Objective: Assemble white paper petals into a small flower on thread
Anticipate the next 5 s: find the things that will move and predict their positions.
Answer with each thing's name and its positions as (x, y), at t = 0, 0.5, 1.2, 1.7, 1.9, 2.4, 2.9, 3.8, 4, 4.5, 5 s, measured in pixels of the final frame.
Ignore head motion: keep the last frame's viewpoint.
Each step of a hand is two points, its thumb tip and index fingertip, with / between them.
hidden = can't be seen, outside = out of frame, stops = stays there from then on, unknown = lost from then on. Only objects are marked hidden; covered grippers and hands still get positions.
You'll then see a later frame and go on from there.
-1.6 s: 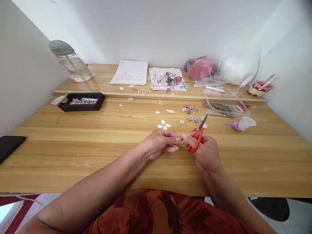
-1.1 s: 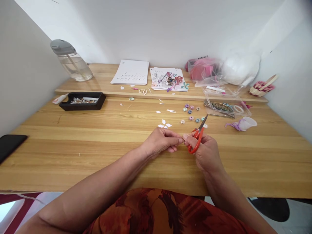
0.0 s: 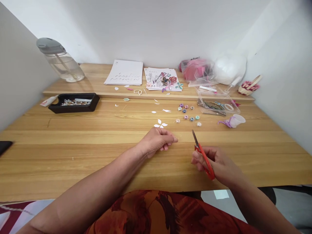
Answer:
red-handled scissors: (202, 153) (203, 155) (202, 148) (199, 149) (197, 149) (198, 152) (199, 142) (202, 139) (204, 154) (199, 162) (194, 160)
left hand: (178, 140)/(174, 142) (180, 140)/(174, 142) (181, 141)/(175, 142) (181, 143)/(177, 145) (183, 145)/(178, 146) (180, 141)/(176, 144) (181, 143)/(176, 145) (180, 145)/(176, 146) (179, 142)/(175, 144) (180, 143)/(175, 145) (178, 146)/(176, 147)
right hand: (191, 154)/(193, 164) (201, 146)/(194, 164) (204, 147)/(195, 164) (200, 146)/(192, 162) (197, 146)/(190, 162) (200, 148)/(193, 170) (184, 145)/(183, 142) (187, 140)/(187, 144) (192, 156)/(196, 161) (192, 166)/(196, 172) (185, 163)/(192, 168)

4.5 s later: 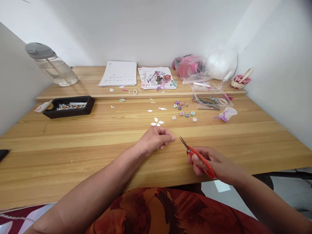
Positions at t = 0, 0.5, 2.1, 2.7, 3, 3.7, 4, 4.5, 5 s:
red-handled scissors: (195, 155) (191, 154) (191, 154) (225, 144) (226, 143) (229, 140) (231, 139) (229, 133) (228, 146)
thin golden thread: (175, 138) (175, 141) (175, 140) hidden hidden hidden hidden (177, 138) (206, 145)
left hand: (176, 139)/(171, 141) (175, 142)/(172, 143) (176, 139)/(172, 142) (134, 110)/(130, 113) (116, 109)/(113, 111) (113, 104)/(113, 107) (129, 109)/(130, 111) (177, 140)/(176, 142) (212, 144)/(204, 143)
right hand: (188, 159)/(193, 165) (182, 157)/(189, 162) (184, 158)/(190, 162) (212, 146)/(215, 146) unknown

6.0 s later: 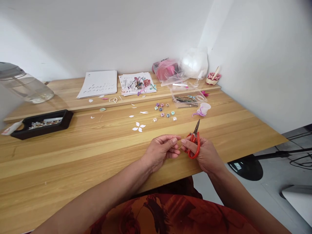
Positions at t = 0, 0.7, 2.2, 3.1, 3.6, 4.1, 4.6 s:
left hand: (179, 139)/(180, 139) (180, 142)/(178, 138) (182, 146)/(181, 149) (179, 144)/(176, 149) stops

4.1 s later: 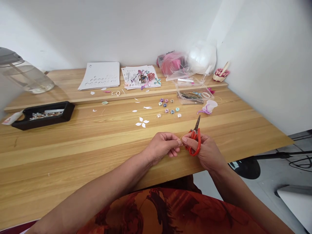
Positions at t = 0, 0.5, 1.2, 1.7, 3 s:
red-handled scissors: (195, 136) (197, 136) (209, 146) (199, 153) (195, 150)
right hand: (182, 138)/(184, 142) (184, 136)/(185, 140) (197, 149)/(205, 154) (190, 158)/(202, 162) (186, 151)/(201, 157)

